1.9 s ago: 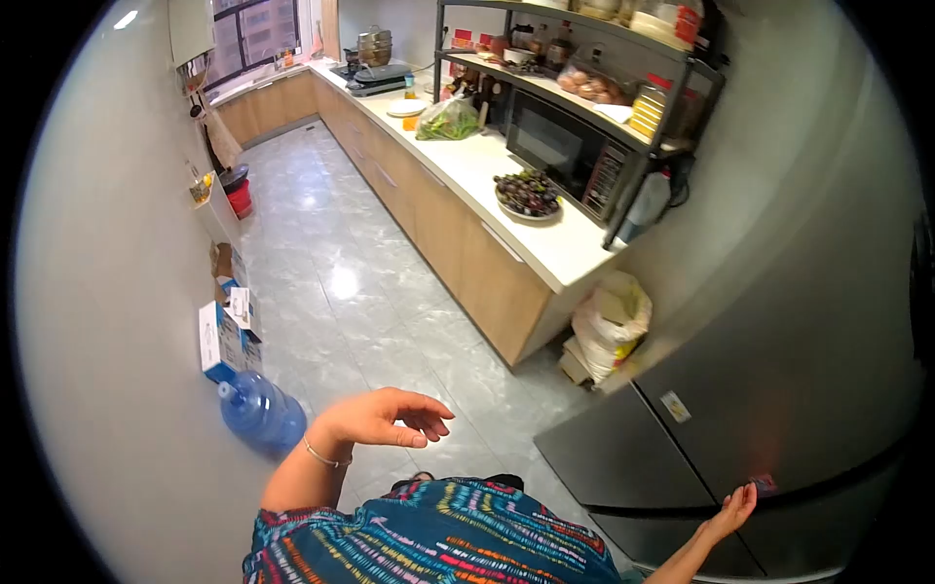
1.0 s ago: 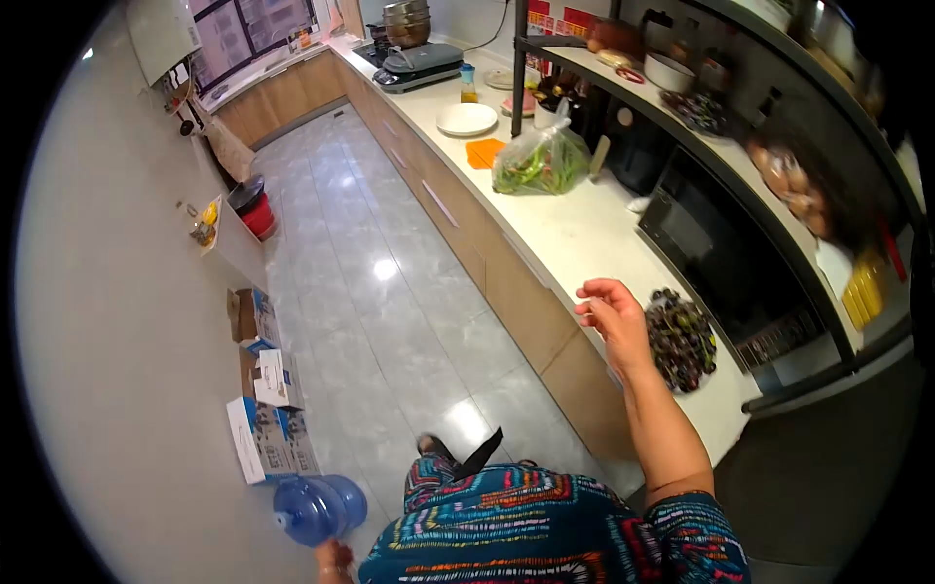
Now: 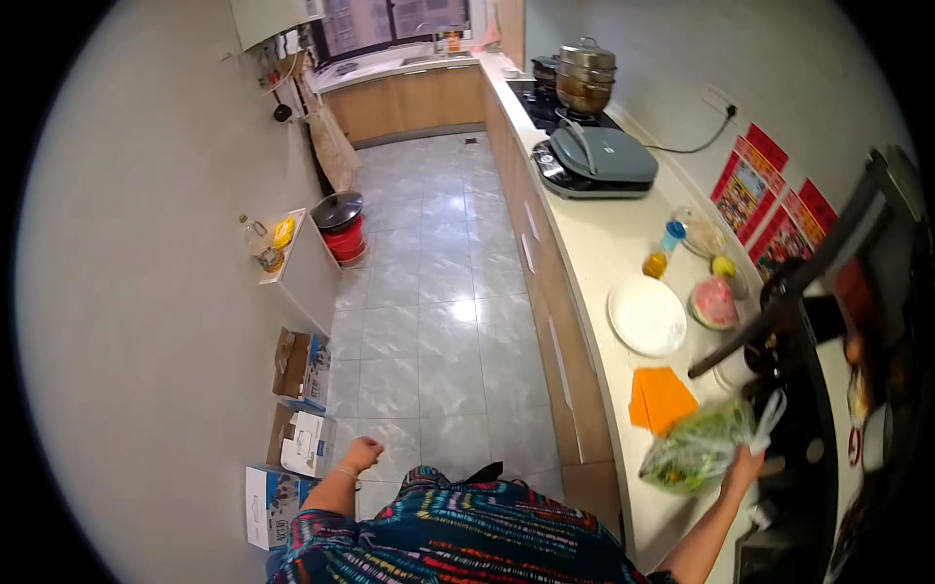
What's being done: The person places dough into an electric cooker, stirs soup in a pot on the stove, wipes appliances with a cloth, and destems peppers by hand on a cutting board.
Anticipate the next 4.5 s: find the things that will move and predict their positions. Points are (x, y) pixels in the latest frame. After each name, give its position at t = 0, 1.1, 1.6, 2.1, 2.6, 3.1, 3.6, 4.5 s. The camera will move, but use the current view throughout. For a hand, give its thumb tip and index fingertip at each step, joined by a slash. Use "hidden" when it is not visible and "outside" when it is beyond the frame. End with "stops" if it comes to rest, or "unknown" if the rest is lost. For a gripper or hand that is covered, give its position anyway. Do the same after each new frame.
plastic bag of green peppers: (698, 447) (452, 189) (394, 147) (381, 113) (364, 101) (355, 79) (345, 76) (338, 70)
left hand: (382, 447)/(379, 451) (415, 177)/(420, 149) (386, 126)/(389, 122) (374, 97)/(374, 98) (355, 88)/(354, 88) (349, 71)/(347, 71) (333, 66)/(335, 67) (360, 73)/(358, 72)
right hand: (740, 446)/(752, 432) (452, 152)/(459, 145) (382, 119)/(379, 114) (449, 83)/(451, 81) (405, 58)/(404, 57) (418, 60)/(418, 60) (401, 52)/(401, 52) (364, 71)/(366, 68)

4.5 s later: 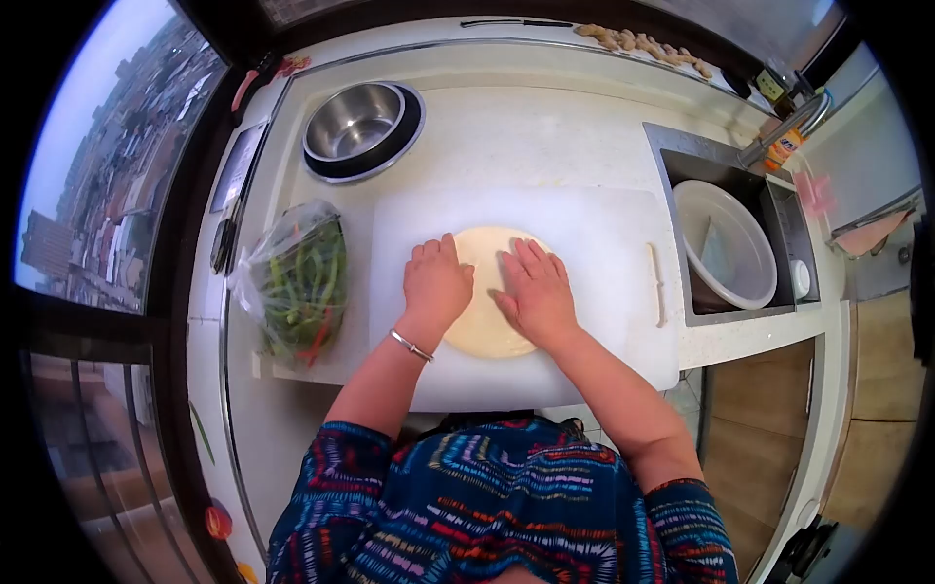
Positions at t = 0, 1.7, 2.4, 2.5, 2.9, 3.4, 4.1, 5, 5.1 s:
round flat dough: (489, 291) (726, 533) outside outside outside hidden hidden hidden hidden
left hand: (466, 272)/(446, 240) (734, 502)/(734, 510) outside outside outside outside unknown
right hand: (503, 292)/(510, 257) (756, 556)/(775, 534) outside outside outside unknown

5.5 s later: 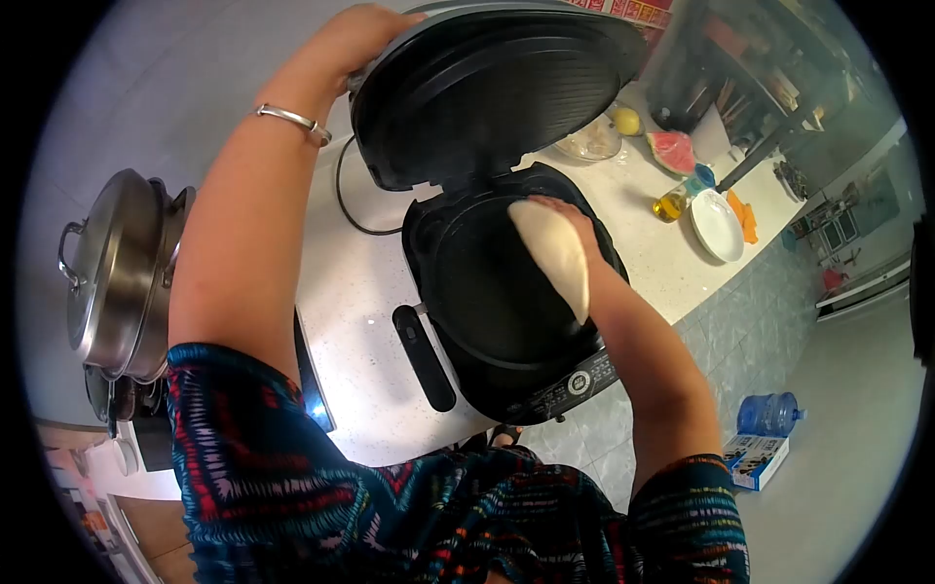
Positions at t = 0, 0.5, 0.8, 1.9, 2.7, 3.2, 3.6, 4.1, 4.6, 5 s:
round flat dough: (555, 257) (539, 287) (539, 287) hidden hidden hidden hidden hidden hidden hidden
grey electric cooker lid: (494, 91) (507, 112) (546, 229) (519, 254) stops
left hand: (421, 16)/(409, 48) (451, 45)/(423, 81) (501, 211)/(456, 236) (606, 388)/(609, 371) (509, 566)/(506, 560) outside outside outside (449, 569)/(442, 563) (488, 550)/(485, 547)
right hand: (529, 217)/(530, 202) (615, 261)/(609, 241) (702, 338)/(700, 320) (715, 418)/(714, 405) (639, 425)/(627, 417) outside outside outside/(501, 574) (625, 484)/(616, 474) (647, 418)/(640, 412)

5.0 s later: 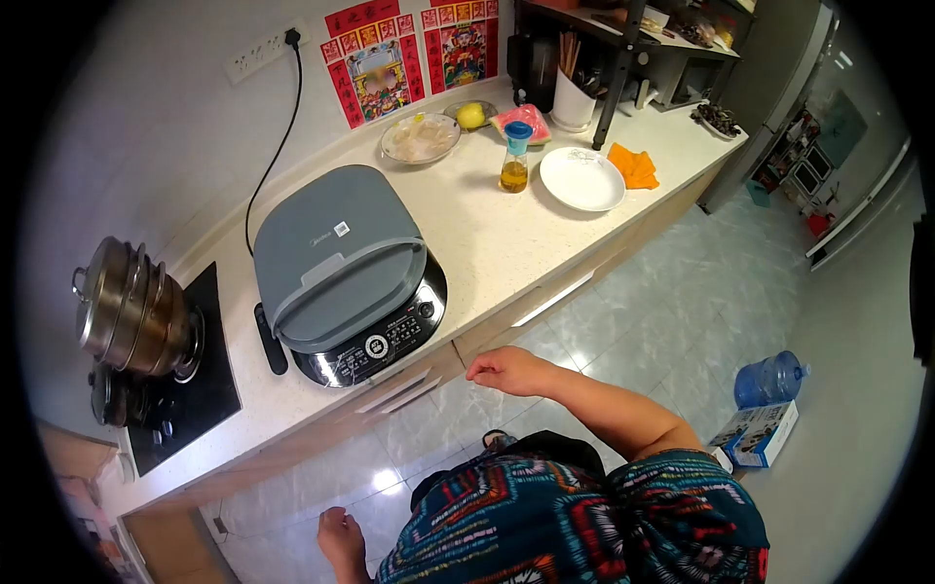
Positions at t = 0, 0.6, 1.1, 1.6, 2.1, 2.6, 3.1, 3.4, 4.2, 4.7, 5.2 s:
wooden drawer with wire rack: (541, 315) (541, 315) (541, 315) (541, 315) (536, 324) (575, 353) (605, 389) (616, 381) (616, 379) (612, 385) (609, 390)
wooden spatula: hidden hidden hidden hidden hidden hidden (592, 288) (592, 288) (553, 315) (628, 338) (650, 378)
left hand: (345, 520)/(341, 515) (361, 495)/(358, 487) (521, 330)/(520, 289) (509, 301)/(514, 252) (507, 298)/(515, 252) (512, 294)/(518, 251) (515, 293)/(521, 251) (519, 293)/(519, 251) (521, 292)/(514, 251) (506, 301)/(509, 253) (532, 300)/(517, 259)
right hand: (473, 384)/(470, 379) (488, 421)/(488, 418) (546, 403)/(540, 402) (553, 306)/(553, 307) (552, 313)/(553, 307) (587, 353)/(586, 349) (623, 375)/(624, 373) (623, 369)/(630, 357) (546, 353)/(546, 351) (605, 375)/(601, 381) (623, 390)/(611, 389)

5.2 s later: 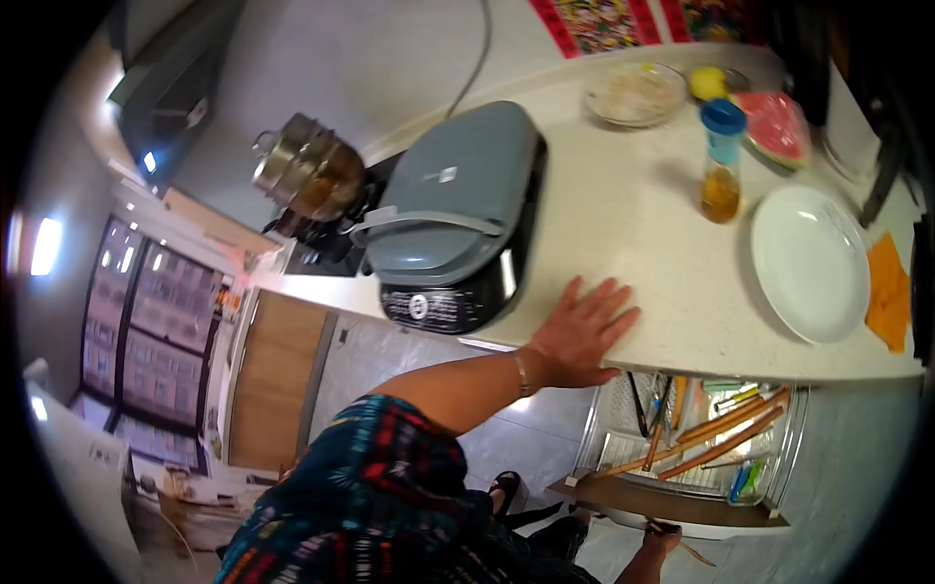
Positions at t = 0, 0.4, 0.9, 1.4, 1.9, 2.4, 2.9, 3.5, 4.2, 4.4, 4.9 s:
wooden drawer with wire rack: (672, 508) (681, 495) (693, 420) (693, 420) (693, 420) hidden hidden hidden hidden hidden hidden
wooden spatula: (687, 549) (695, 545) outside (437, 375) (475, 301) (454, 353) hidden hidden hidden hidden hidden
glass pot lid with black knob: hidden (281, 209) (281, 209) (281, 209) (281, 209) (281, 209) (281, 209) (281, 209) (282, 209) (285, 207) (245, 199)
left hand: (614, 374)/(633, 311) (593, 410)/(615, 340) (416, 482)/(426, 455) (326, 500)/(321, 497) (349, 523)/(350, 526) (299, 455)/(301, 456) (299, 456)/(301, 463) (254, 333)/(255, 332) (269, 204)/(270, 202) (272, 201)/(274, 199) (235, 205)/(238, 205)
right hand: (679, 522)/(673, 510) (699, 522)/(688, 517) (607, 570)/(608, 579) (585, 418)/(606, 377) (616, 310)/(646, 294) (442, 389)/(447, 390) (275, 325)/(278, 324) (238, 273)/(236, 271) (261, 236)/(260, 228) (265, 234)/(264, 227) (242, 232)/(242, 226)

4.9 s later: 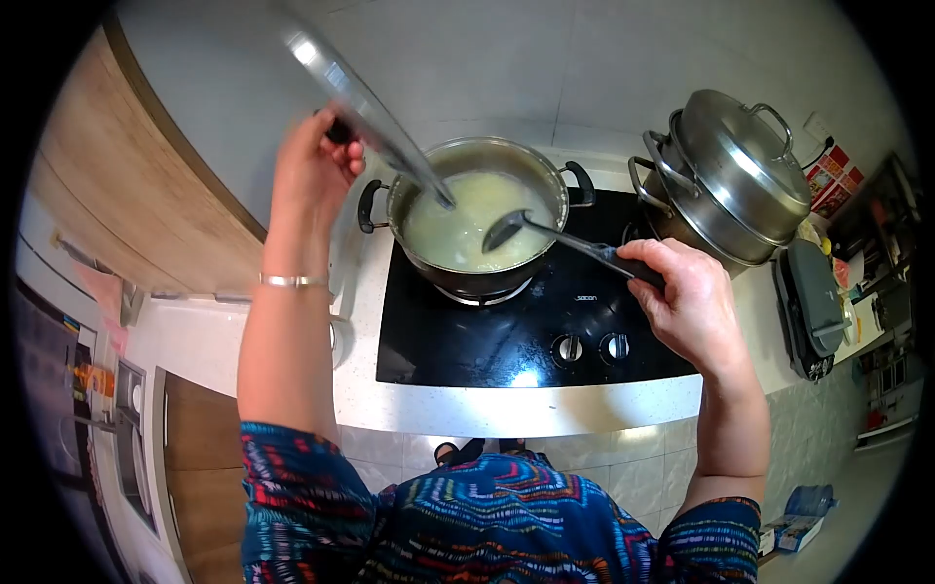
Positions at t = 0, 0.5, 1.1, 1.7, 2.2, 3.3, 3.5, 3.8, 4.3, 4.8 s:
glass pot lid with black knob: (365, 114) (328, 329) (302, 382) (302, 387) (299, 391) (300, 395) (298, 400) (294, 408) (297, 413) (311, 422)
metal ladle with black handle: (573, 242) (546, 219) (481, 247) (535, 206) (483, 248) (548, 218) (529, 223) (499, 244) (533, 209) (531, 213)
left hand: (324, 115)/(338, 123) (298, 332)/(317, 298) (274, 390)/(288, 355) (270, 392)/(286, 361) (267, 398)/(283, 366) (269, 400)/(282, 370) (268, 404)/(280, 376) (264, 411)/(276, 384) (272, 423)/(281, 393) (280, 445)/(283, 420)
right hand: (639, 284)/(634, 258) (582, 257)/(580, 235) (518, 277)/(520, 256) (563, 241)/(569, 218) (528, 273)/(530, 252) (592, 228)/(596, 218) (563, 230)/(570, 236) (549, 235)/(539, 246) (589, 231)/(579, 231) (591, 256)/(577, 227)

